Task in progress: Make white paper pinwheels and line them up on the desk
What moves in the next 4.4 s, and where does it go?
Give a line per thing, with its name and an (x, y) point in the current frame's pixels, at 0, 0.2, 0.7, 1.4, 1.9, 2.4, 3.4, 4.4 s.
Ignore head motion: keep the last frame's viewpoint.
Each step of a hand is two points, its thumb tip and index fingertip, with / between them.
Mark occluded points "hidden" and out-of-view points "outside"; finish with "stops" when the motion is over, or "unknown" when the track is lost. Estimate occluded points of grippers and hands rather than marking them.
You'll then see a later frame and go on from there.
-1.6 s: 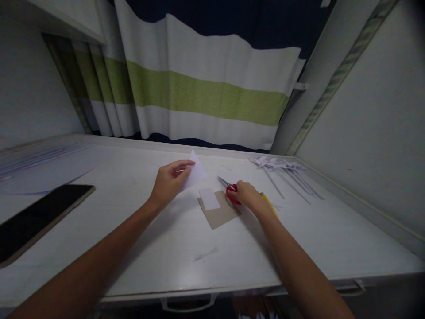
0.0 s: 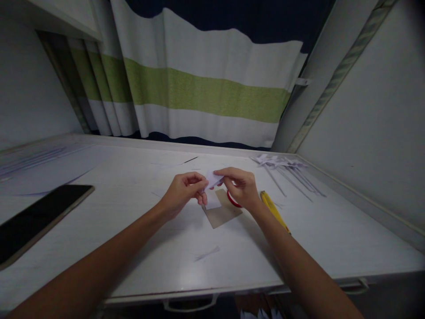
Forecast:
creased white paper square: (213, 180) (213, 181) (212, 185) (212, 185) (211, 186) (210, 186) (209, 185) (201, 180)
left hand: (211, 184)/(208, 187) (209, 186)/(207, 190) (208, 186)/(207, 183) (208, 184)/(210, 180) (206, 184)/(210, 182) (204, 181)/(210, 172) (203, 179)/(206, 166) (195, 174)/(194, 160)
right hand: (225, 178)/(214, 174) (223, 179)/(210, 171) (216, 186)/(217, 187) (217, 183)/(219, 186) (216, 186)/(218, 188) (214, 187)/(217, 183) (214, 179)/(212, 186) (214, 203)/(207, 191)

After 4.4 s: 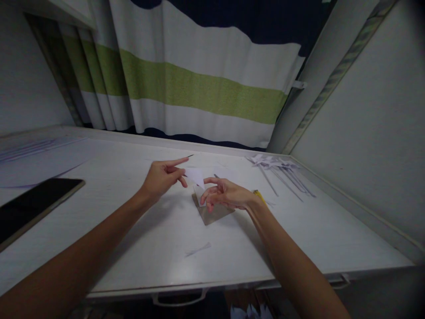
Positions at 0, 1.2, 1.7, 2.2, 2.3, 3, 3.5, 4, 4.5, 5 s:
creased white paper square: (195, 177) (189, 192) (193, 188) (198, 184) (209, 173) (198, 187) (199, 174) (200, 173) (201, 176) (200, 177)
left hand: (189, 170)/(189, 157) (190, 177)/(182, 191) (201, 174)/(199, 196) (200, 192)/(200, 195) (197, 197)/(204, 191) (200, 183)/(206, 182) (200, 183)/(195, 175) (199, 183)/(200, 177) (200, 187)/(205, 179) (199, 183)/(203, 176)
right hand: (207, 200)/(200, 187) (204, 190)/(207, 201) (199, 187)/(203, 200) (206, 181)/(211, 194) (217, 171)/(220, 184) (206, 178)/(208, 193) (206, 180)/(204, 192) (208, 177)/(205, 188) (209, 175)/(204, 180) (201, 186)/(199, 173)

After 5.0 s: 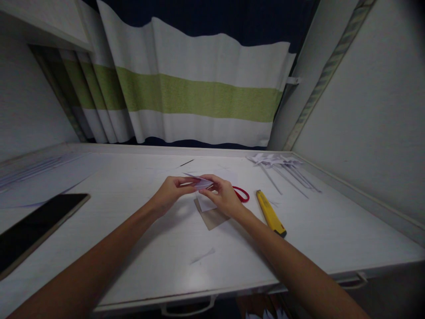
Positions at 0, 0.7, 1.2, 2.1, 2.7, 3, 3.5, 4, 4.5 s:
creased white paper square: (199, 183) (202, 181) (196, 176) (178, 167) (170, 159) (172, 160) (181, 164) stops
red-handled scissors: (236, 191) (236, 191) (236, 191) (231, 183) (203, 195) stops
left hand: (198, 188)/(202, 181) (194, 179)/(195, 177) (193, 180)/(193, 174) (180, 176)/(172, 160) (172, 169)/(163, 154) (175, 170)/(167, 155) (182, 175)/(176, 160) stops
right hand: (201, 191)/(198, 179) (206, 187)/(208, 191) (202, 189)/(205, 192) (232, 188)/(233, 189) (199, 212)/(199, 203) (203, 197)/(198, 209) (208, 192)/(196, 208) (208, 192)/(196, 209) (202, 189)/(193, 209)

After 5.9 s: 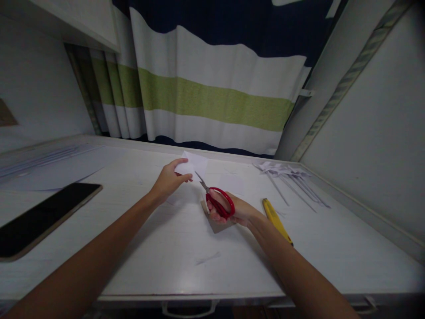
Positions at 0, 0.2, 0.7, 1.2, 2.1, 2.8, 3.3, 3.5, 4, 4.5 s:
creased white paper square: (193, 165) (192, 165) (192, 172) (206, 184) (194, 165) (189, 163) (191, 165) (192, 166) (194, 167) (196, 169)
red-handled scissors: (214, 196) (214, 196) (232, 180) (228, 179) (232, 173) (223, 191) (222, 199) stops
left hand: (194, 176)/(189, 161) (194, 176)/(188, 161) (187, 179)/(190, 165) (199, 185)/(204, 178) (191, 173)/(190, 164) (188, 169)/(186, 161) (188, 172)/(188, 165) (190, 172)/(189, 166) (192, 173)/(191, 167) (194, 174)/(193, 169)
right hand: (213, 190)/(209, 209) (211, 191)/(211, 210) (223, 181)/(225, 191) (219, 187)/(224, 182) (229, 178)/(228, 175) (217, 188)/(213, 201) (218, 191)/(210, 213) (217, 193)/(209, 215) (217, 191)/(208, 216) (221, 187)/(207, 214)

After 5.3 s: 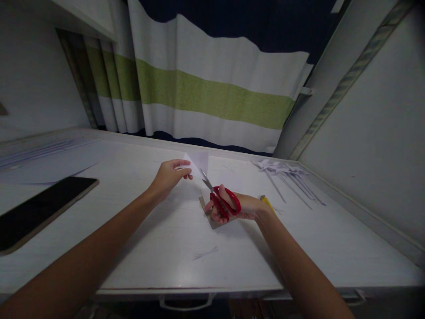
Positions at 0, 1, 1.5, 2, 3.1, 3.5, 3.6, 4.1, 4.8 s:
creased white paper square: (195, 164) (194, 165) (194, 163) (190, 160) (207, 169) (194, 163) (192, 162) (190, 158) (195, 160)
red-handled scissors: (218, 195) (218, 194) (219, 194) (222, 194) (230, 178) (221, 186) (220, 185) (222, 179) (222, 193)
left hand: (193, 171)/(192, 164) (191, 171)/(192, 165) (192, 171)/(192, 164) (185, 169)/(186, 160) (205, 179)/(207, 167) (195, 170)/(190, 159) (192, 169)/(188, 159) (189, 166)/(188, 156) (193, 167)/(191, 156)
right hand: (219, 184)/(207, 210) (215, 184)/(213, 207) (214, 185)/(215, 205) (217, 185)/(221, 206) (217, 178)/(221, 183) (216, 185)/(220, 193) (218, 185)/(221, 193) (212, 192)/(223, 178) (223, 184)/(215, 209)

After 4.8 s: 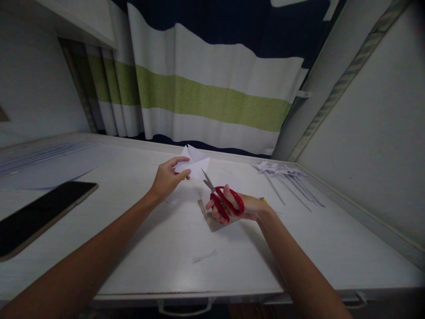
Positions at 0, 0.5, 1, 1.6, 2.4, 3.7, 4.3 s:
creased white paper square: (193, 163) (196, 164) (195, 164) (194, 163) (193, 163) (204, 181) (206, 176)
red-handled scissors: (220, 196) (219, 196) (219, 196) (219, 195) (220, 193) (229, 178) (229, 177)
left hand: (191, 170)/(189, 160) (194, 172)/(192, 162) (194, 172)/(192, 162) (194, 171)/(192, 161) (194, 171)/(191, 161) (197, 184)/(203, 173) (202, 180)/(197, 165)
right hand: (221, 187)/(214, 212) (222, 186)/(212, 212) (220, 187)/(215, 211) (220, 185)/(212, 207) (219, 183)/(216, 205) (221, 183)/(222, 184) (225, 182)/(225, 180)

